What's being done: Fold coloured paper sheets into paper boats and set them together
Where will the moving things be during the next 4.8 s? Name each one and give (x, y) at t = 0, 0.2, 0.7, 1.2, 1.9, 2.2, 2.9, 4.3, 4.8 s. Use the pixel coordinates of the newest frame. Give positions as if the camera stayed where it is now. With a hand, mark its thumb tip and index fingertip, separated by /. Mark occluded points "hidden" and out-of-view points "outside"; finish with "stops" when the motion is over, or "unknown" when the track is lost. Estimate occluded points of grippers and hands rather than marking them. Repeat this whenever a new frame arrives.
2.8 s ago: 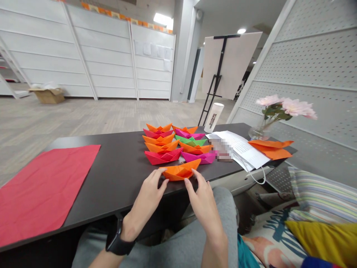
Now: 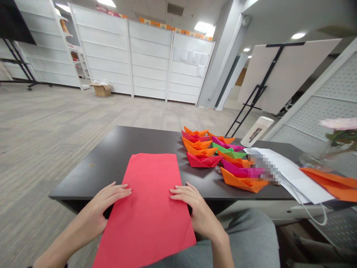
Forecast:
red paper sheet: (150, 205) (149, 203) (149, 179) (150, 178) (154, 178) (154, 178) (153, 195) (151, 175) (152, 176)
left hand: (121, 210)/(132, 195) (119, 201)/(126, 195) (125, 190)/(117, 175) (143, 204)/(150, 188) (135, 209)/(147, 189) (125, 209)/(133, 190) (127, 203)/(136, 205) (139, 206)/(150, 189) (136, 203)/(142, 188)
right hand: (177, 211)/(169, 200) (179, 203)/(171, 201) (179, 187)/(185, 169) (176, 188)/(171, 183) (169, 208)/(164, 186) (180, 204)/(175, 186) (169, 238)/(163, 194) (157, 211)/(150, 189) (177, 199)/(169, 189)

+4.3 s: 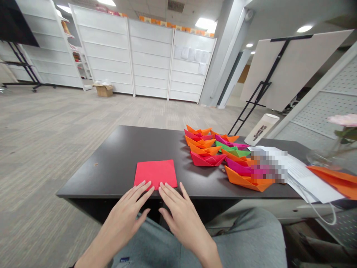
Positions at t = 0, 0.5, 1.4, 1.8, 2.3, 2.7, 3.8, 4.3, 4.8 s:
red paper sheet: (156, 174) (156, 176) (159, 177) (157, 178) (157, 182) (156, 177) (157, 187) (156, 190) (155, 192)
left hand: (144, 205)/(155, 188) (141, 202)/(147, 187) (141, 192)/(139, 180) (139, 195)/(138, 184) (147, 202)/(150, 198) (146, 197)/(148, 189) (139, 213)/(149, 195) (133, 196)/(137, 185) (138, 202)/(145, 200)
right hand: (162, 210)/(155, 189) (182, 198)/(174, 188) (170, 204)/(162, 193) (172, 203)/(163, 193) (183, 202)/(176, 184) (175, 188)/(171, 189) (165, 206)/(160, 191) (170, 205)/(164, 194) (168, 204)/(162, 196)

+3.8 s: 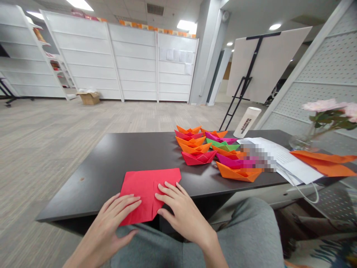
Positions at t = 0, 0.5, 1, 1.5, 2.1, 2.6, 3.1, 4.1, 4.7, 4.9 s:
red paper sheet: (150, 194) (149, 197) (148, 199) (153, 193) (155, 191) stops
left hand: (134, 224)/(142, 203) (125, 207)/(127, 195) (130, 213)/(137, 209) (137, 195)/(139, 184) (153, 203)/(157, 192) (153, 206)/(158, 188) stops
right hand: (158, 212)/(153, 197) (164, 210)/(158, 200) (162, 210)/(156, 202) (164, 206)/(157, 202) (163, 205)/(157, 196) (162, 204)/(156, 193) (162, 196)/(159, 196) (164, 183)/(165, 164) (169, 182)/(165, 181) (167, 185)/(163, 186)

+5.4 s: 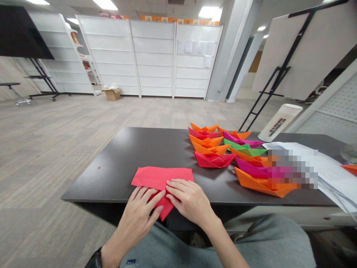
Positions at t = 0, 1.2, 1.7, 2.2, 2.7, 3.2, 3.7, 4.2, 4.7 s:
left hand: (159, 204)/(166, 192) (160, 209)/(164, 188) (153, 208)/(154, 186) (157, 211)/(162, 188) (158, 212)/(162, 188) (158, 213)/(162, 188) (158, 213)/(162, 187) (141, 203)/(145, 186) (142, 201)/(145, 188)
right hand: (169, 195)/(165, 188) (167, 202)/(166, 193) (168, 200)/(166, 192) (168, 201)/(166, 192) (169, 200)/(166, 192) (168, 201)/(166, 192) (168, 201)/(166, 192) (187, 204)/(180, 186) (191, 204)/(185, 189)

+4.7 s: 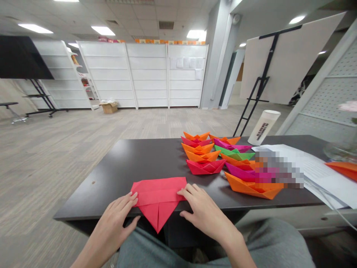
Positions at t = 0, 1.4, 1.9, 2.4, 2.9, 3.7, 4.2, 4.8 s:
left hand: (136, 214)/(139, 199) (138, 204)/(139, 196) (136, 214)/(143, 201) (132, 206)/(140, 197) (132, 200)/(137, 194) unknown
right hand: (184, 213)/(178, 197) (184, 192)/(179, 190) (179, 217)/(177, 196) (186, 204)/(181, 202) (185, 191)/(181, 189) (178, 220)/(173, 201) (186, 206)/(180, 202) (182, 200)/(181, 201)

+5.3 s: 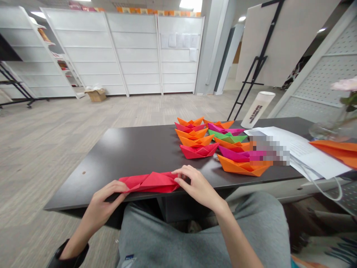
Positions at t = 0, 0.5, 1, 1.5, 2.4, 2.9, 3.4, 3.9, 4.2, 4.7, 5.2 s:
red paper sheet: (151, 183) (149, 189) (147, 190) (146, 190) (142, 203) (139, 207) (138, 202) (135, 206) (137, 197) (143, 196) (142, 196)
left hand: (126, 192)/(128, 194) (130, 198)/(133, 187) (129, 193)/(131, 181) (129, 199)/(141, 196) (125, 190)/(129, 188) (124, 189)/(128, 188) (125, 195)/(125, 199) (121, 195)/(124, 194) (121, 196)/(122, 178) (126, 205)/(135, 202) (124, 198)/(130, 196)
right hand: (176, 178)/(171, 175) (171, 191)/(168, 193) (172, 185)/(168, 167) (172, 185)/(163, 183) (168, 189)/(164, 191) (171, 204)/(165, 178) (167, 178)/(167, 184) (167, 204)/(166, 197) (168, 188)/(166, 189) (170, 179)/(170, 179) (160, 197)/(160, 192)

